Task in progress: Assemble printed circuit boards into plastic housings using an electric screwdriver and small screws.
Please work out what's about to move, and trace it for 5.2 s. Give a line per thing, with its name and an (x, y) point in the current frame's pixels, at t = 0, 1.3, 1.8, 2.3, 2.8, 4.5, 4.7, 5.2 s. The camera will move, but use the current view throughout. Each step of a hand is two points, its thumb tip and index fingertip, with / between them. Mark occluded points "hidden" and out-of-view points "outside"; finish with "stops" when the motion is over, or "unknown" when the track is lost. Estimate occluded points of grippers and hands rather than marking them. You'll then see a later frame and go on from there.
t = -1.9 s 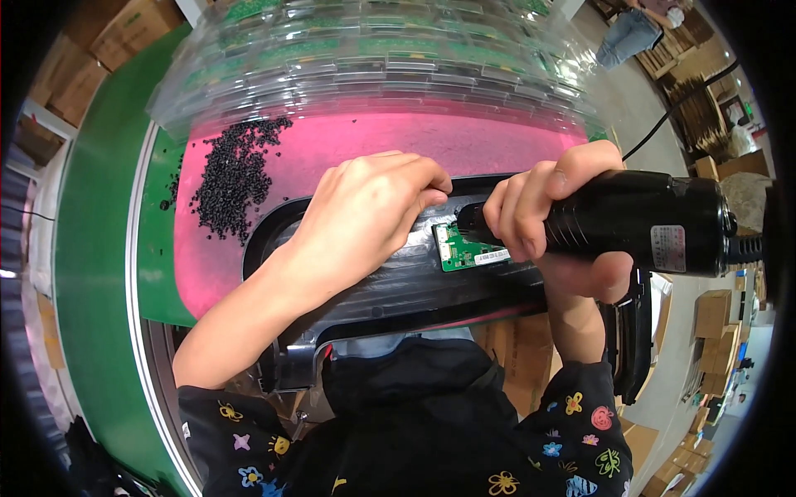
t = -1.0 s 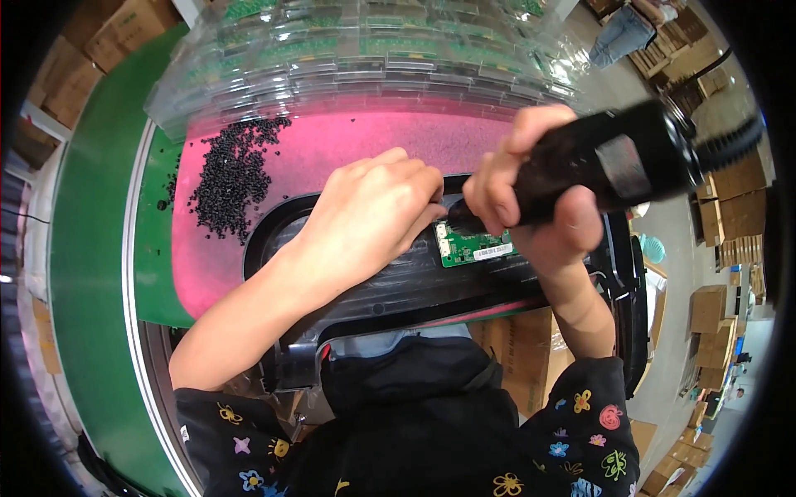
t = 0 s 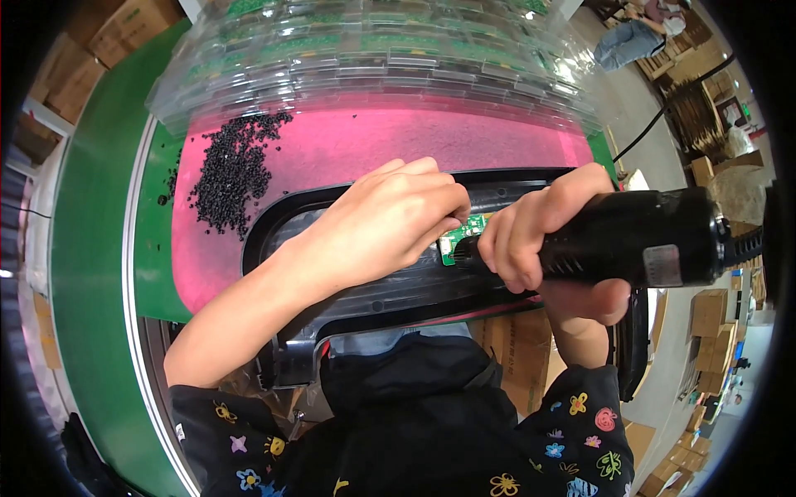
black electric screwdriver: (603, 240) (526, 130) (501, 128) stops
black plastic housing with circuit board: (420, 280) (435, 253) (441, 237) (44, 206) (72, 285) (73, 337) stops
black plastic housing: (634, 342) (634, 342) (634, 342) (627, 314) (625, 313) (459, 259) (459, 257) (459, 248)
left hand: (452, 227)/(452, 214) (331, 200)/(326, 188) (200, 265)/(201, 232) (63, 322)/(60, 318) (66, 310)/(74, 300) (405, 204)/(395, 182) (398, 202)/(389, 179) (398, 201)/(390, 178)
right hand: (650, 304)/(550, 198) (571, 97)/(560, 107) (714, 248)/(687, 281) (622, 305)/(637, 301) (625, 311)/(636, 307) outside outside outside

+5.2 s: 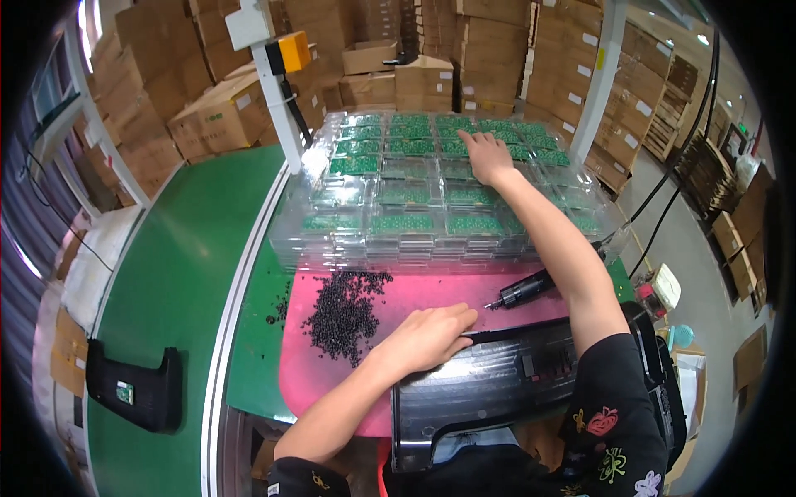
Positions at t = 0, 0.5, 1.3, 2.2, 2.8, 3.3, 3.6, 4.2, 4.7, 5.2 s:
black electric screwdriver: (532, 287) (532, 287) (532, 287) (532, 287) (532, 287) (532, 287) (532, 287) (535, 253) (582, 273) (661, 330)
black plastic housing: (510, 373) (504, 380) (504, 386) (504, 386) (504, 386) (517, 373) (534, 382) stops
green circuit board: (458, 148) (453, 147) (564, 313) (538, 364) (539, 362) (547, 365) stops
left hand: (469, 341)/(464, 325) (467, 340)/(461, 325) (535, 329)/(549, 308) (507, 390)/(511, 355) (508, 389)/(512, 355) (481, 335)/(481, 315) (361, 332)/(371, 315) (359, 314)/(361, 311) (439, 308)/(443, 295) (544, 349)/(546, 343)
right hand: (478, 157)/(460, 129) (464, 149)/(447, 120) (574, 330)/(602, 269) (556, 381)/(559, 343) (557, 380)/(558, 341) (571, 362)/(578, 323) (603, 293)/(612, 251) (524, 246)/(550, 208) (596, 245)/(573, 237) (707, 319)/(680, 300)

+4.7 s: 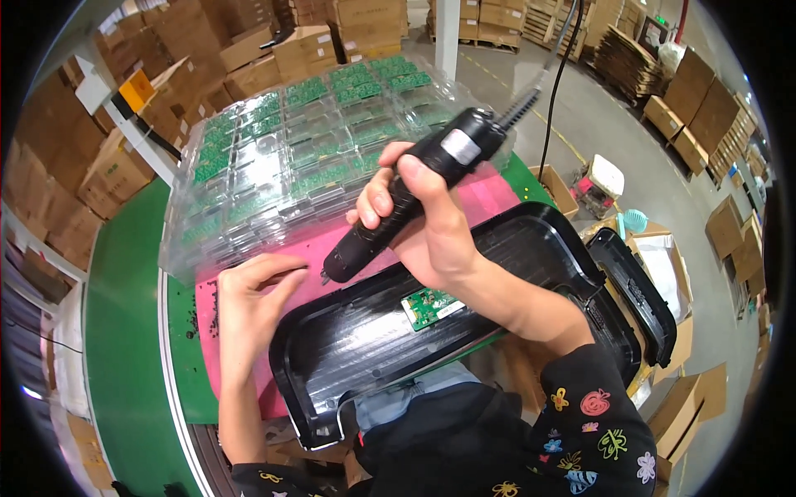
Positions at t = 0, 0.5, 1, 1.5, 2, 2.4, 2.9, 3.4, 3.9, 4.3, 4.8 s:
black electric screwdriver: (413, 193) (547, 236) (572, 261) (563, 235) (530, 200) (522, 198) (520, 203) (542, 254) (548, 265) (570, 274) (559, 280)
left hand: (297, 276)/(297, 262) (412, 288)/(418, 280) (424, 296)/(426, 287) (434, 314)/(425, 286) (419, 335)/(401, 296) (420, 334)/(403, 300) (420, 330)/(404, 299) (433, 321)/(437, 303) (430, 320)/(431, 307) (425, 302)/(425, 291) (424, 301)/(422, 293)
right hand: (411, 155)/(385, 156) (626, 203)/(565, 187) (655, 260)/(606, 225) (605, 228)/(560, 202) (494, 208)/(486, 197) (487, 209)/(476, 198) (504, 210)/(477, 204) (618, 237)/(546, 220) (614, 257)/(567, 231) (649, 275)/(612, 233) (622, 306)/(591, 251)

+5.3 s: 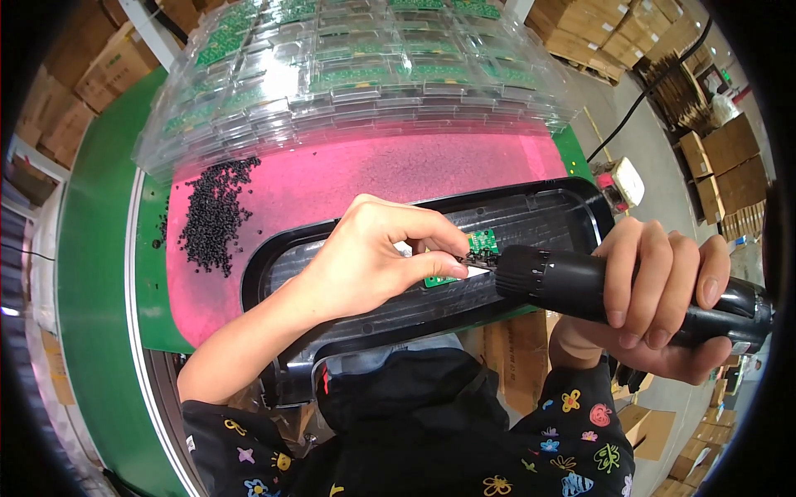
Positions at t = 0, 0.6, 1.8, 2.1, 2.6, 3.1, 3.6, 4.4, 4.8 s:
black electric screwdriver: (632, 293) (576, 223) (600, 234) (606, 251) (602, 272) (552, 255) (515, 256) (611, 270) (622, 230)
black plastic housing: (435, 288) (435, 288) (435, 288) (435, 288) (435, 288) (420, 289) (410, 288) (428, 288) (436, 274)
left hand: (456, 268)/(454, 254) (422, 218)/(419, 211) (433, 250)/(428, 231) (440, 253)/(436, 236) (443, 259)/(442, 242) (433, 229)/(435, 219) (422, 227)/(438, 201) (448, 274)/(470, 236) (444, 289)/(442, 190)
right hand: (710, 361)/(705, 291) (609, 236)/(552, 187) (695, 259)/(636, 189) (692, 294)/(642, 222) (705, 321)/(670, 243) (587, 273)/(532, 225) (482, 327)/(464, 253) (696, 323)/(653, 244) (646, 241)/(597, 201)

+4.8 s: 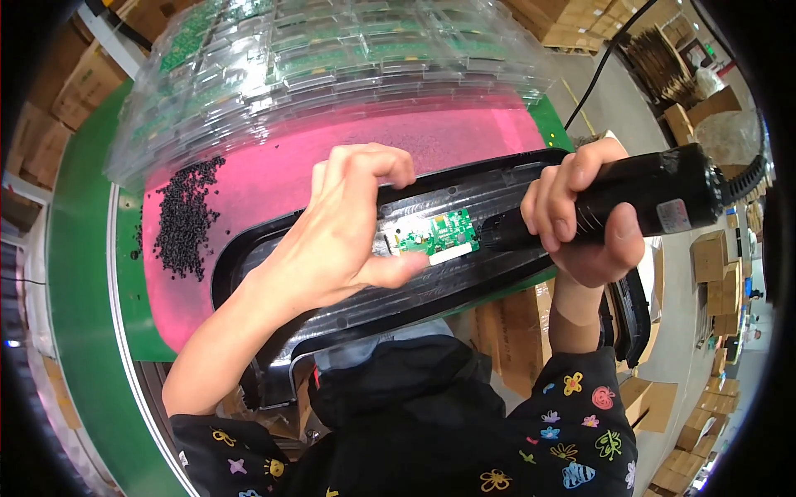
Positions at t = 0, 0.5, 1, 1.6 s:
black electric screwdriver: (609, 201) (616, 187) (572, 148) (500, 115)
black plastic housing: (408, 261) (418, 257) (418, 257) (386, 247)
green circuit board: (435, 237) (435, 237) (435, 237) (401, 235)
left hand: (417, 277)/(405, 170) (353, 190)/(342, 166) (167, 234)/(159, 227) (250, 371)/(255, 354)
right hand: (639, 214)/(579, 171) (560, 214)/(534, 176) (577, 94)/(544, 103) (547, 134)/(536, 87)

